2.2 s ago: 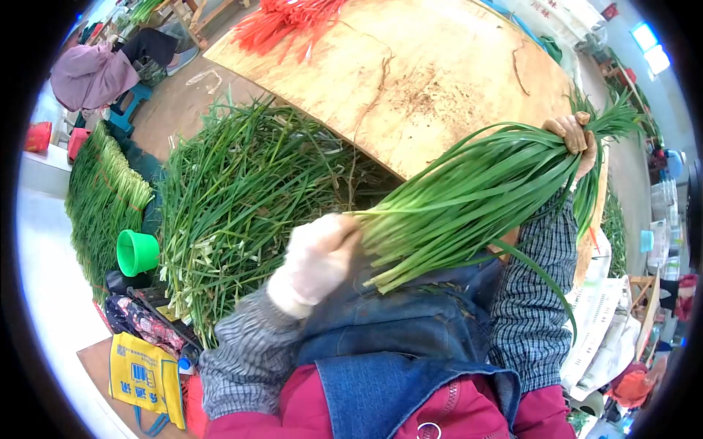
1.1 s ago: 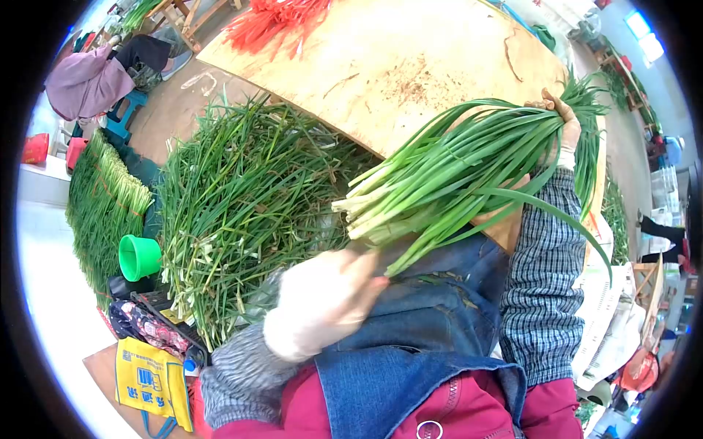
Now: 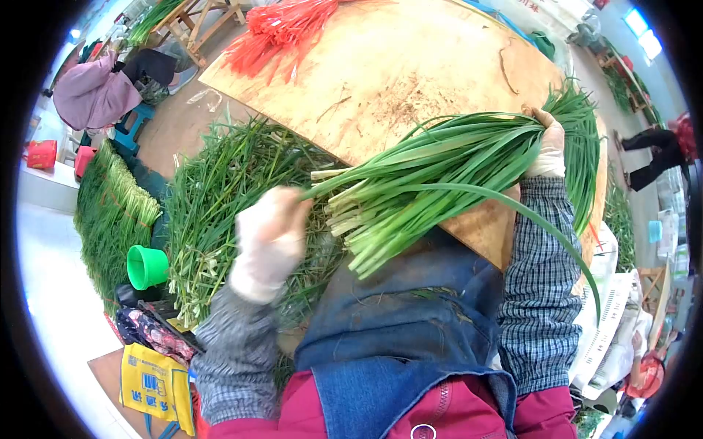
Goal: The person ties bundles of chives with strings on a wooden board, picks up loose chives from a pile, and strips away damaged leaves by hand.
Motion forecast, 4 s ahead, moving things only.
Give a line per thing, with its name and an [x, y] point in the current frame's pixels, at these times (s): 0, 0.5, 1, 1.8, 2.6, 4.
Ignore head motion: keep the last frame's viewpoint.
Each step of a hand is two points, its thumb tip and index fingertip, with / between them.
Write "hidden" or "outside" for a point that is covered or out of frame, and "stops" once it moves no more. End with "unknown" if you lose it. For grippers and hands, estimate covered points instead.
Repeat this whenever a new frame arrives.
large bunch of green chives: [450, 173] [453, 170] [446, 170] [449, 156] [449, 156] [451, 161]
left hand: [307, 204]/[305, 197] [355, 211]/[351, 181] [222, 232]/[225, 221] [342, 171]/[342, 161] [381, 193]/[375, 171] [364, 204]/[362, 196]
right hand: [535, 109]/[528, 108] [536, 105]/[530, 106] [536, 106]/[528, 104] [534, 93]/[525, 93] [538, 97]/[529, 98] [546, 102]/[536, 102]

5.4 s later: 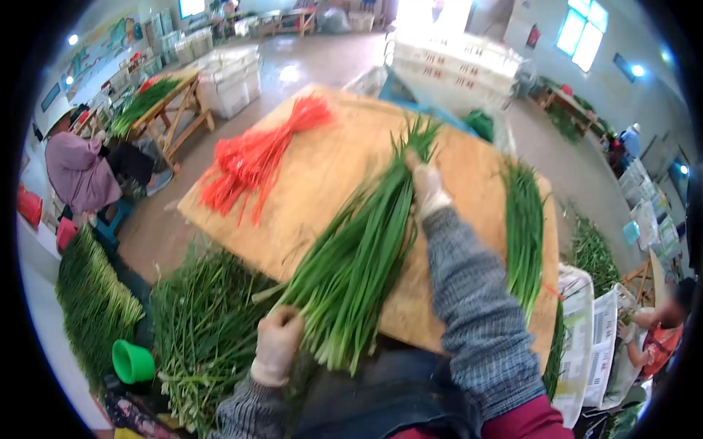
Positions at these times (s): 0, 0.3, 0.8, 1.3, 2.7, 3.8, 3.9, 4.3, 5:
large bunch of green chives: [357, 252] [359, 268] stops
small handful of cleaned chives: hidden hidden hidden [407, 312] [424, 320] [431, 317] [430, 318] [425, 313] [416, 313]
left hand: [299, 319]/[299, 315] [302, 317]/[302, 315] [192, 345]/[192, 342] [311, 381]/[320, 373] [384, 374]/[381, 367] [361, 349]/[354, 351] [363, 350]/[354, 351] [366, 363]/[363, 366] [290, 376]/[291, 365]
right hand: [413, 151]/[408, 165] [388, 219]/[396, 205] [420, 298]/[436, 274] [399, 352]/[394, 353] [406, 352]/[398, 356] [414, 351]/[398, 352] [413, 352]/[397, 353] [402, 347]/[390, 347] [390, 345]/[379, 347]

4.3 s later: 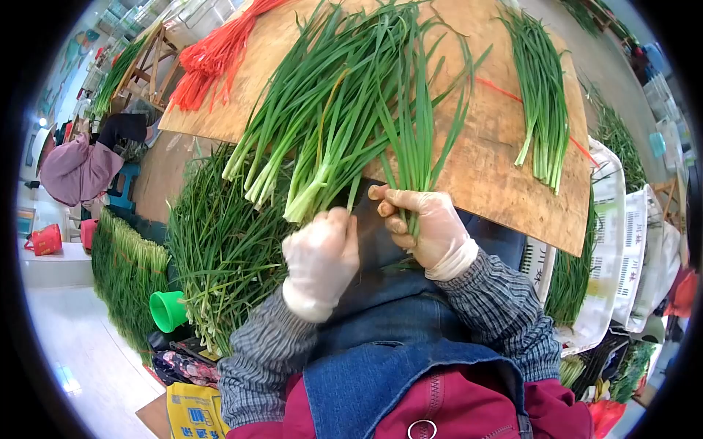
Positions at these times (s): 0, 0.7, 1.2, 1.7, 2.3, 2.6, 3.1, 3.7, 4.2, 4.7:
small handful of cleaned chives: [415, 143] [403, 143] [393, 136] [410, 138] [412, 144] [405, 148] [411, 150] stops
left hand: [349, 220]/[344, 224] [254, 246]/[251, 229] [316, 192]/[312, 179] [310, 184]/[315, 185] [168, 280]/[173, 280] [275, 251]/[271, 237] [369, 166]/[368, 173] [383, 179]/[381, 178] [366, 168]/[367, 178] [190, 313]/[186, 310]
right hand: [391, 191]/[377, 195] [374, 189]/[362, 196] [359, 180]/[352, 188] [378, 185]/[372, 192] [394, 187]/[376, 190] [377, 205]/[373, 199] [381, 198]/[378, 198] [387, 196]/[382, 202] [391, 204]/[378, 208] [397, 189]/[376, 195]

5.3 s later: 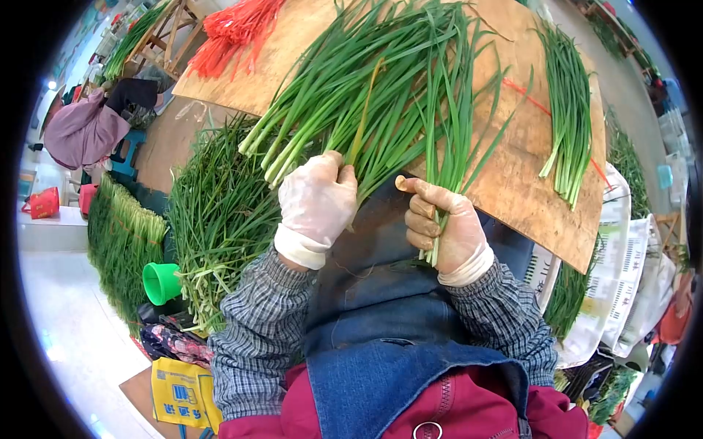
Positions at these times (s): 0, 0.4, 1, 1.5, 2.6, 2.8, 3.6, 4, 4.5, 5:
small handful of cleaned chives: [453, 143] [457, 149] [456, 133] [485, 121] [454, 148] [453, 146] [458, 146] [457, 148] [454, 140] [450, 146]
yellowed chive leaf: [362, 119] [323, 157] hidden hidden hidden hidden hidden hidden hidden hidden
left hand: [349, 166]/[339, 165] [269, 206]/[277, 208] [193, 263]/[179, 253] [322, 35]/[295, 19] [404, 211]/[389, 210] [399, 207]/[389, 211] [400, 220]/[406, 226] [177, 295]/[172, 296] [358, 217]/[353, 205] [341, 212]/[339, 203]
right hand: [424, 184]/[403, 186] [423, 184]/[408, 186] [435, 174]/[414, 172] [471, 158]/[447, 156] [417, 194]/[420, 192] [417, 193]/[418, 194] [426, 187]/[417, 193] [436, 192]/[413, 181] [431, 189]/[409, 183] [424, 197]/[407, 188]

